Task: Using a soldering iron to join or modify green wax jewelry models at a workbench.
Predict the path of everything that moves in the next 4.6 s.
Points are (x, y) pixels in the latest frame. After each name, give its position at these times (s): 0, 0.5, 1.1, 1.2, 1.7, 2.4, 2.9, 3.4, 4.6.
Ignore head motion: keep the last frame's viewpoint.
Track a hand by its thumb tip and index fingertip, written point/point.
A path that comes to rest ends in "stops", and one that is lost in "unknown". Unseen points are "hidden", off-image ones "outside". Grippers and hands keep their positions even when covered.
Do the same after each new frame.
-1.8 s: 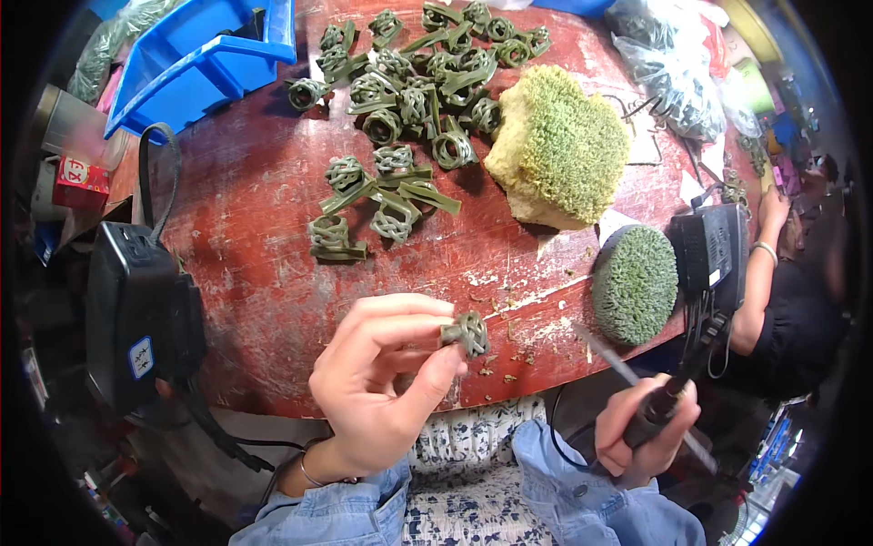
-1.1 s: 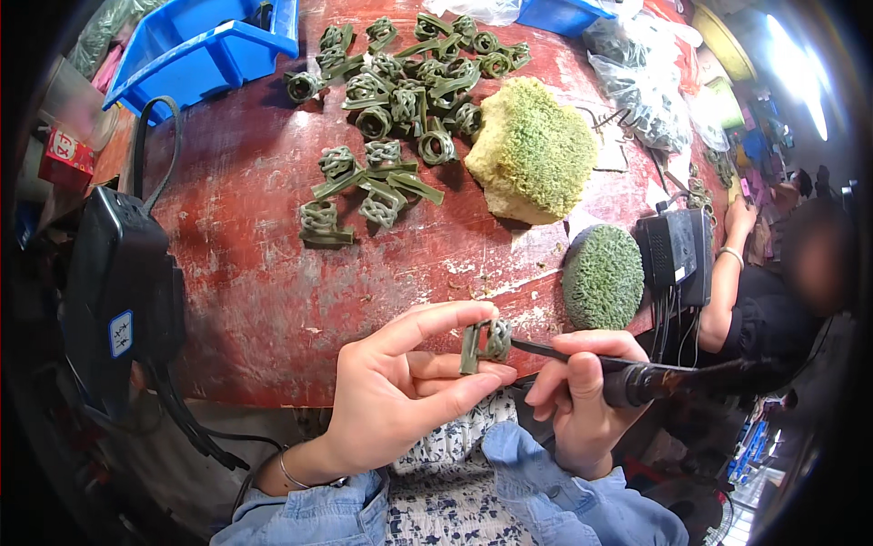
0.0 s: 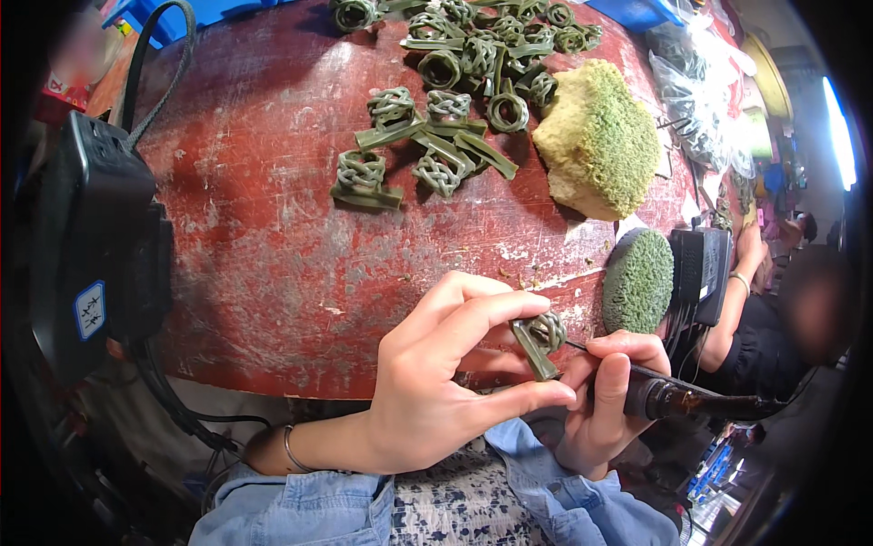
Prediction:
black soldering iron: (657, 399) (646, 407) (635, 418) (633, 416) (639, 409) (651, 367) (671, 377) (658, 395) (655, 377)
flat metal file blade: (649, 375) (646, 381) (640, 394) (639, 391) (641, 387) (655, 340) (671, 352) (660, 359) (654, 351)
green wax lattice ring model: (542, 336) (542, 335) (544, 332) (543, 333) (543, 337) (549, 394) (547, 358) stops
left hand: (547, 390)/(538, 305) (547, 387)/(534, 307) (544, 383)/(532, 307) (547, 385)/(532, 306) (548, 388)/(536, 311) (547, 439)/(565, 360) (548, 411)/(548, 329) stops
right hand: (618, 356)/(601, 343) (603, 362)/(599, 343) (589, 365)/(601, 348) (589, 363)/(601, 345) (595, 379)/(593, 360) (599, 339)/(588, 327) (643, 349)/(635, 335) (635, 350)/(616, 340) (642, 353)/(614, 344)

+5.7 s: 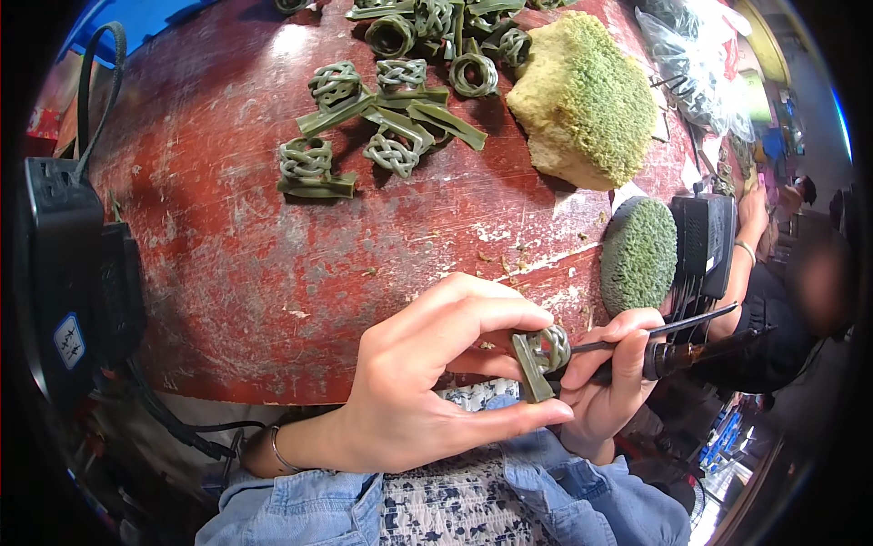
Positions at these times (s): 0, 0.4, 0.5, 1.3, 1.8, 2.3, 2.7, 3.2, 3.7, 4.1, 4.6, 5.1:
black soldering iron: (659, 359) (658, 357) (661, 361) (652, 344) (651, 380) (653, 381) (676, 356) (619, 387) (604, 403) (610, 387) (594, 364) (647, 374)
flat metal file blade: (657, 330) (655, 328) (657, 332) (642, 321) (652, 357) (641, 351) (669, 328) (615, 307) (620, 323) (623, 319) (600, 310) (652, 335)
green wax lattice ring model: (546, 352) (543, 351) (544, 351) (541, 350) (537, 340) (541, 347) (548, 389) (542, 360) (531, 369) (504, 340) (354, 227) (388, 392)
green wax lattice ring model: (393, 149) (393, 149) (393, 149) (393, 149) (393, 149) (393, 149) (393, 149) (393, 149) (393, 149) (393, 149) (393, 149) (485, 297)
left hand: (547, 411)/(543, 316) (545, 407)/(541, 312) (545, 404)/(543, 313) (545, 402)/(541, 313) (549, 396)/(532, 308) (543, 396)/(535, 314) (536, 441)/(554, 354) (535, 392)/(554, 326) (513, 390)/(532, 348) (492, 348)/(487, 297) (404, 192)/(360, 145) (495, 337)/(474, 270)
right hand: (649, 338)/(609, 326) (648, 331)/(611, 321) (650, 334)/(614, 320) (633, 316)/(599, 316) (627, 349)/(609, 332) (645, 350)/(625, 327) (646, 325)/(614, 319) (546, 383)/(541, 352) (523, 403)/(527, 355) (539, 373)/(530, 333) (537, 355)/(521, 333) (600, 356)/(584, 333)

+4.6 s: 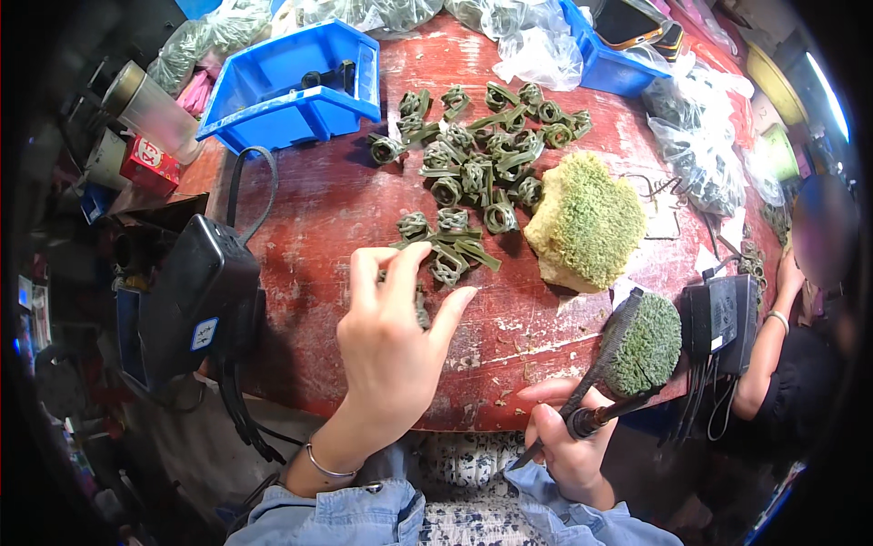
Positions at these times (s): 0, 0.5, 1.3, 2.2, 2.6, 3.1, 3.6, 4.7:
black soldering iron: (582, 422) (623, 430) (666, 434) (635, 382) (645, 406) (605, 417) (583, 435) (594, 436)
flat metal file blade: (589, 381) (629, 399) (653, 411) (612, 378) (638, 384) (599, 391) (607, 395) (615, 398)
green wax lattice ring model: (420, 311) (422, 401) (435, 435) (442, 442) (443, 429) (455, 414) stops
green wax lattice ring model: (446, 266) (497, 360) (519, 414) (537, 421) (527, 409) (535, 400) stops
left hand: (453, 293)/(427, 263) (495, 384)/(479, 338) (516, 440)/(515, 396) (506, 424)/(533, 401) (527, 443)/(516, 386) (528, 417)/(525, 365) (513, 406)/(517, 377) (527, 424)/(519, 369)
right hand: (537, 411)/(526, 394) (581, 412)/(572, 396) (650, 414)/(626, 395) (601, 376)/(576, 389) (612, 386)/(594, 401) (556, 416)/(552, 396) (528, 427)/(533, 404) (542, 427)/(545, 398)

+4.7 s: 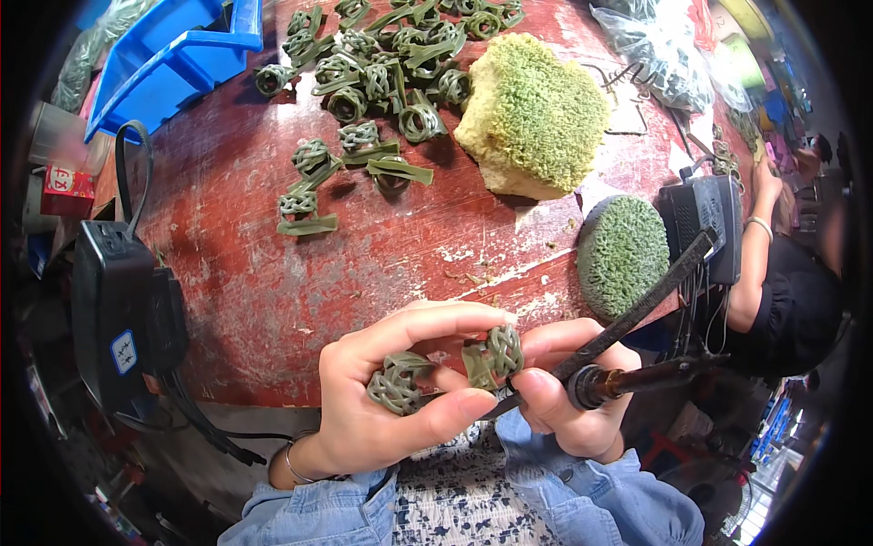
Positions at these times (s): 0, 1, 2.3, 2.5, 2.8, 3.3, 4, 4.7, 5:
black soldering iron: (591, 386) (588, 389) (573, 380) (573, 381) (580, 384) (588, 387) (690, 376) (632, 256) (572, 363)
flat metal file blade: (610, 334) (607, 335) (601, 325) (601, 324) (605, 326) (617, 332) (682, 343) (652, 297) (601, 363)
green wax lattice ring model: (398, 384) (400, 383) (397, 384) (395, 389) (404, 404) (402, 394) (393, 388) (378, 367) (381, 366)
green wax lattice ring model: (496, 355) (495, 362) (496, 343) (495, 344) (502, 346) (509, 348) (494, 340) (460, 315) (456, 301)
left hand: (497, 399)/(479, 312) (496, 416)/(476, 324) (493, 395)/(475, 294) (492, 397)/(471, 299) (491, 398)/(480, 307) (490, 384)/(480, 307) (462, 361)/(458, 336) (438, 333)/(432, 303) (436, 326)/(425, 300)
right hand: (522, 384)/(519, 345) (516, 382)/(515, 356) (506, 372)/(499, 337) (506, 375)/(499, 339) (512, 377)/(507, 343) (517, 381)/(513, 351) (660, 344)/(661, 322) (609, 269)/(643, 245) (521, 390)/(570, 347)

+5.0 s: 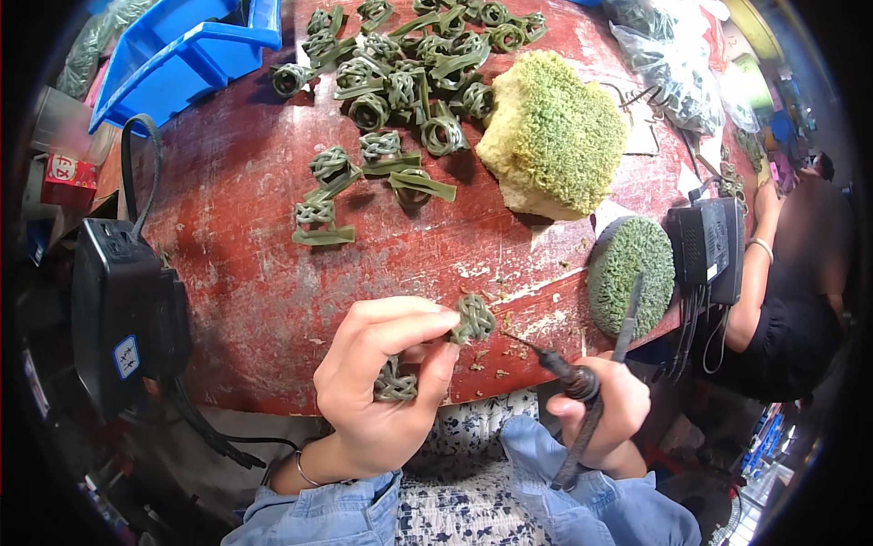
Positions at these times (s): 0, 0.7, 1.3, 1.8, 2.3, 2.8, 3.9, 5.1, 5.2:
black soldering iron: (578, 381) (563, 381) (564, 381) (564, 380) (564, 379) (564, 380) (562, 378) (651, 373) (659, 398)
flat metal file blade: (607, 382) (593, 379) (592, 379) (591, 379) (591, 378) (592, 379) (591, 379) (635, 367) (637, 381)
green wax lattice ring model: (394, 381) (392, 382) (392, 381) (390, 378) (389, 378) (387, 380) (387, 379) (405, 394) (410, 400)
green wax lattice ring model: (472, 319) (466, 314) (466, 314) (466, 315) (466, 316) (461, 315) (461, 315) (490, 361) (495, 368)
left hand: (449, 343)/(442, 318) (443, 342)/(443, 316) (444, 342)/(442, 315) (442, 336)/(445, 316) (441, 338)/(443, 317) (440, 339)/(437, 317) (441, 337)/(437, 319) (482, 376)/(465, 321) (491, 383)/(477, 322)

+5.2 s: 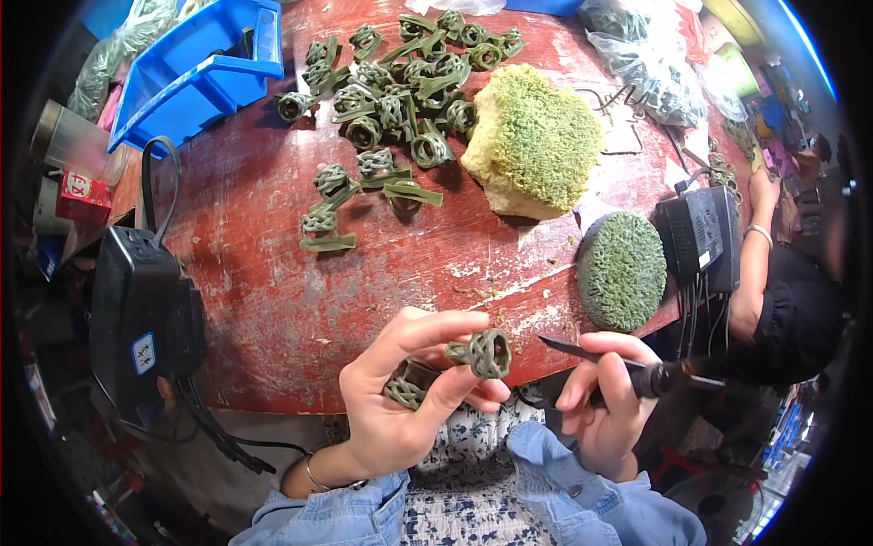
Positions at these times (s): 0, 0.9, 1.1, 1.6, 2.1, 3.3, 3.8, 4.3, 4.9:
black soldering iron: (655, 379) (649, 437) (646, 452) (653, 434) (655, 428) (607, 411) (603, 392) (602, 390) (653, 381)
flat metal file blade: (630, 364) (626, 400) (623, 419) (619, 409) (629, 393) (601, 365) (595, 349) (593, 350) (628, 360)
green wax lattice ring model: (408, 386) (440, 404) (442, 404) (427, 405) (432, 393) (417, 431) (424, 415) (406, 383) (416, 384)
green wax lattice ring model: (486, 354) (517, 385) (519, 385) (511, 379) (513, 379) (502, 378) (505, 373) (500, 364) (491, 359)
left hand: (482, 367)/(467, 313) (508, 399)/(508, 344) (508, 396)/(512, 345) (503, 394)/(486, 342) (507, 391)/(502, 347) (461, 385)/(478, 364) (468, 380)/(492, 368) (473, 385)/(452, 299) (499, 399)/(469, 314)
right hand: (610, 356)/(580, 340) (617, 408)/(591, 365) (612, 425)/(584, 380) (617, 420)/(584, 381) (625, 399)/(593, 368) (542, 400)/(526, 365) (525, 393)/(518, 363) (523, 387)/(520, 360) (588, 361)/(577, 341)

